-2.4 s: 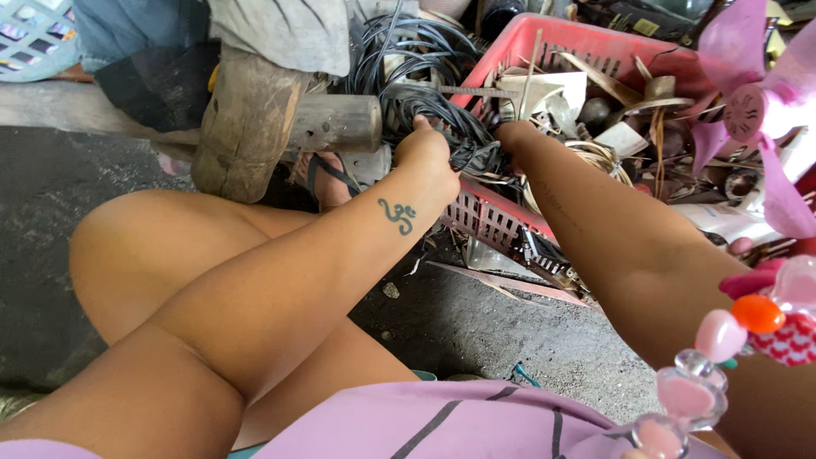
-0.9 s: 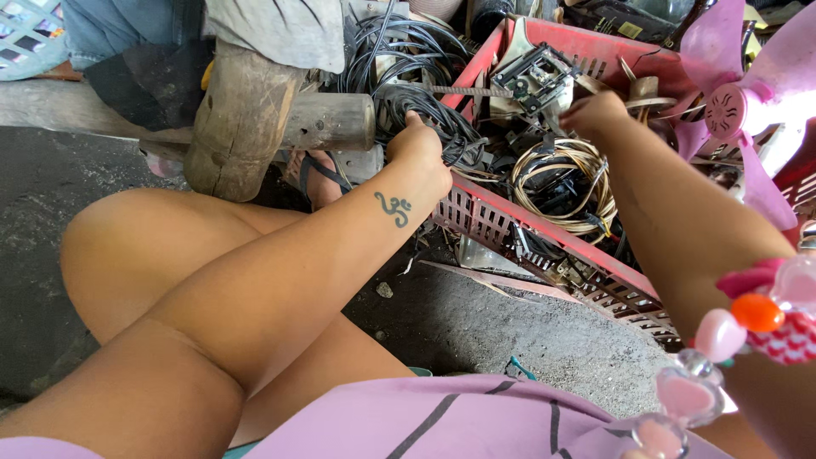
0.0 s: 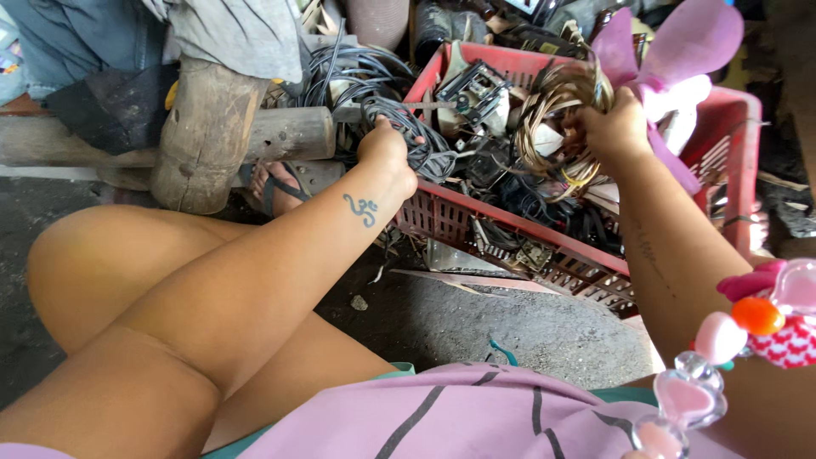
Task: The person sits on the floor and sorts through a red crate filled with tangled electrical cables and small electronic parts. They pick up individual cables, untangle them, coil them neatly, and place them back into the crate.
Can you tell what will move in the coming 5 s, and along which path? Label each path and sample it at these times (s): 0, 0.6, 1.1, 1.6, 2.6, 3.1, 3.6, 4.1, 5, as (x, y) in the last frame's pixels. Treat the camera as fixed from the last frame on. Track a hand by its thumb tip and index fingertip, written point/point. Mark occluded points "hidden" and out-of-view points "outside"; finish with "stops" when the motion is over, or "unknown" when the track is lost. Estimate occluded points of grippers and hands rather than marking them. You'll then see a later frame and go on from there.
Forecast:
beige cable coil: (564, 125) (747, 42) outside outside (771, 130) (633, 155) (532, 188) (507, 162) (515, 116)
thin dark grey cable coil: (408, 135) (376, 131) (393, 144) (396, 145) (407, 154) (418, 163) stops
left hand: (376, 113)/(401, 125) (351, 111)/(366, 129) (376, 126)/(379, 144) (382, 144)/(368, 160) (472, 47)/(495, 32) (496, 151)/(508, 127) (539, 201)/(531, 172) (476, 127)/(480, 156) (452, 87)/(460, 126)
right hand: (581, 110)/(589, 102) outside/(811, 7) outside outside outside/(807, 61) (654, 96)/(638, 107) (576, 127)/(538, 132) (571, 134)/(557, 130) (623, 140)/(600, 127)

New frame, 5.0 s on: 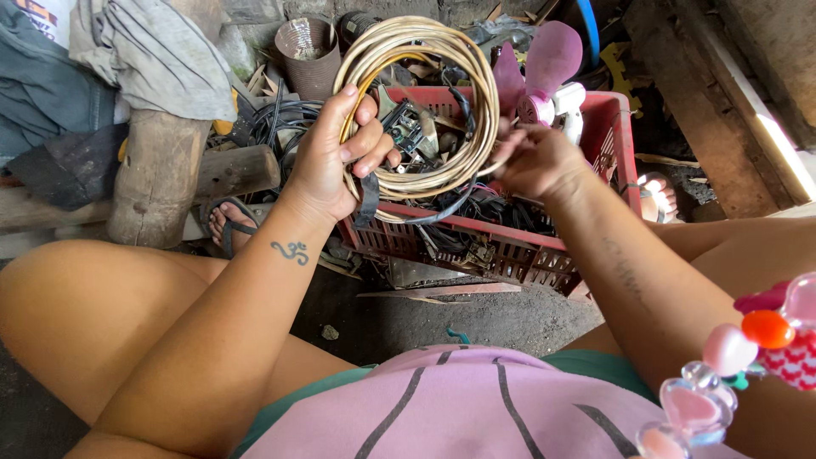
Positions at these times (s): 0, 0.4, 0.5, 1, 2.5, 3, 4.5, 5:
beige cable coil: (416, 110) (423, 123) (427, 132) (437, 181) (437, 144) (432, 137) (465, 180) (463, 186)
left hand: (348, 85)/(362, 118) (365, 97)/(376, 127) (373, 101)/(382, 132) (416, 144)/(411, 176) (408, 150)/(416, 162) (400, 144)/(403, 156) (447, 171)/(456, 192) (407, 123)/(452, 192)
right hand: (526, 129)/(502, 119) (626, 40)/(592, 48) (657, 16)/(616, 28) outside (421, 262)/(400, 248) (491, 135)/(501, 114) (505, 109)/(490, 104) (502, 125)/(480, 104)

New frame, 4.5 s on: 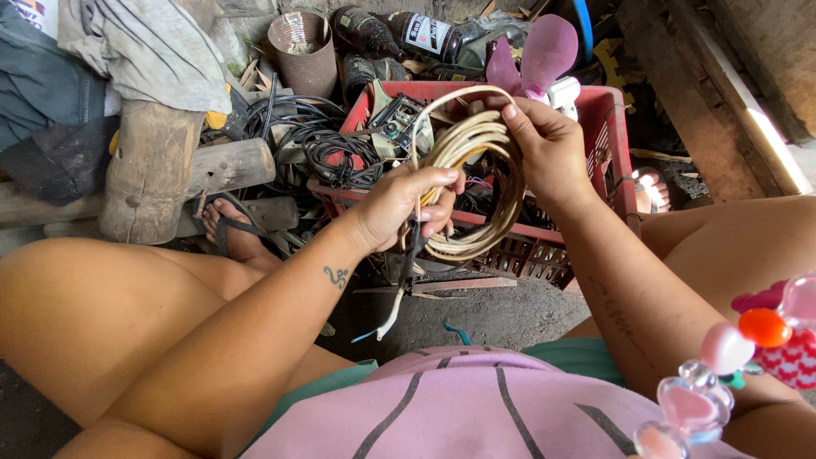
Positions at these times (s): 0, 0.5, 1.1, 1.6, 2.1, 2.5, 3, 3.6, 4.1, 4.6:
beige cable coil: (467, 181) (465, 187) (416, 102) (380, 81) (452, 122) (462, 127) (460, 129) (436, 130) (420, 126) (403, 94)
left hand: (449, 172)/(457, 193) (409, 122)/(454, 193) (356, 82)/(395, 113) (323, 51)/(362, 79) (374, 82)/(404, 123) (395, 90)/(425, 130) (385, 89)/(417, 130) (382, 92)/(411, 129) (374, 91)/(401, 124) (340, 67)/(376, 102)
right hand: (507, 110)/(492, 104) (504, 126)/(482, 105) (457, 170)/(452, 190) (377, 263)/(389, 300) (448, 176)/(438, 187) (482, 147)/(453, 155) (478, 146)/(453, 155) (489, 150)/(479, 154) (493, 136)/(467, 134) (463, 220)/(450, 228)

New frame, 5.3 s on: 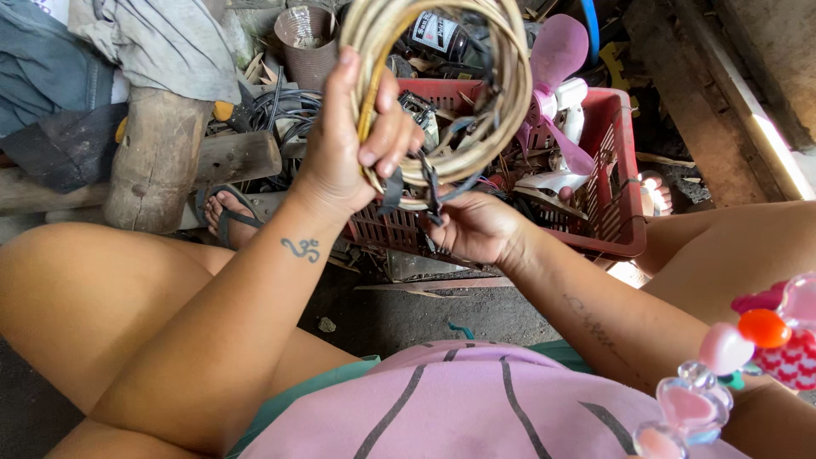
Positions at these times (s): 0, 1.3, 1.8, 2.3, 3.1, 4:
beige cable coil: (436, 79) (502, 173) (503, 175) (518, 162) (456, 202) (461, 180)
left hand: (339, 52)/(380, 109) (423, 111)/(433, 170) (428, 109)/(453, 158) (466, 171)/(445, 161) (425, 171)/(439, 169) (424, 150)/(427, 167)
right hand: (431, 183)/(417, 188) (436, 245)/(409, 252) (429, 248)/(409, 257) (440, 204)/(434, 215) (419, 210)/(424, 190) (430, 179)/(425, 200)

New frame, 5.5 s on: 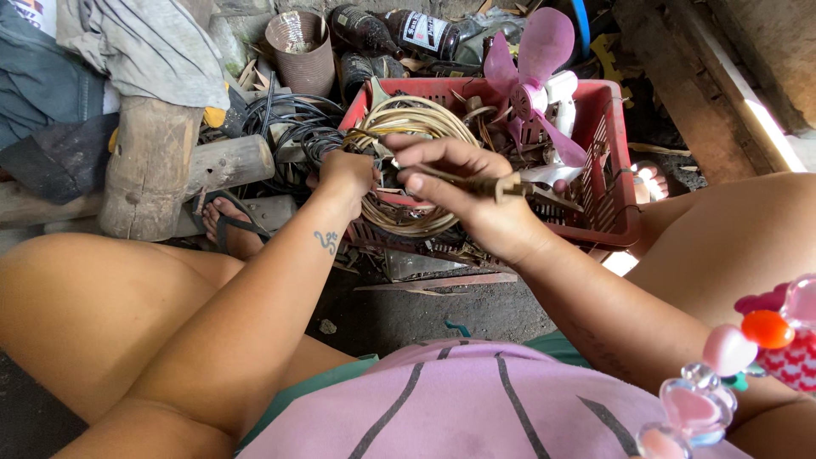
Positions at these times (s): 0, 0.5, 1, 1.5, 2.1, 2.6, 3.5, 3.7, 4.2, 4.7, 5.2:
beige cable coil: (414, 166) (403, 147) (433, 182) (437, 182) (442, 176) (454, 196) (454, 226) (440, 220) (440, 220) (434, 218) (427, 170)
left hand: (371, 164)/(375, 170) (357, 150)/(355, 152) (392, 164)/(381, 151) (394, 165)/(383, 141) (392, 145)/(395, 116) (412, 166)/(418, 142) (414, 197)/(410, 198) (405, 191)/(404, 194) (396, 195)/(404, 193) (406, 150)/(408, 179) (396, 139)/(394, 156)
right hand: (416, 181)/(406, 163) (445, 174)/(440, 154) (424, 197)/(420, 161) (485, 125)/(491, 125) (461, 166)/(432, 201) (475, 146)/(460, 153) (473, 133)/(477, 113) (444, 168)/(417, 150) (421, 186)/(404, 177) (422, 174)/(420, 135) (494, 125)/(493, 105)

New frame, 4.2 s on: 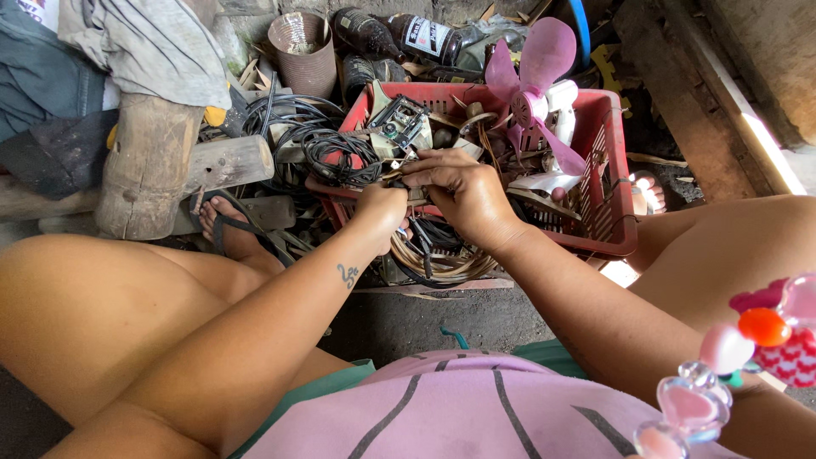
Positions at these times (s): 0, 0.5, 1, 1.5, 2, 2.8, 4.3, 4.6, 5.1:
beige cable coil: (442, 223) (438, 221) (431, 173) (383, 124) (366, 88) (362, 103) (370, 122) stops
black power cord coil with plug: hidden hidden hidden (481, 198) (481, 198) (481, 198) (475, 152) (450, 174) (434, 169)
left hand: (399, 197)/(406, 195) (411, 153)/(412, 182) (401, 141)/(398, 158) (342, 95)/(353, 117) (333, 58)/(335, 76) (336, 85)/(338, 91) (453, 146)/(432, 124) (436, 162)/(433, 150) (417, 150)/(407, 144)
right hand: (426, 189)/(409, 179) (427, 177)/(427, 139) (499, 131)/(499, 110) (494, 146)/(493, 133) (475, 177)/(476, 158) (518, 177)/(520, 173) (525, 90)/(524, 116) (491, 129)/(485, 146) (493, 121)/(462, 148)

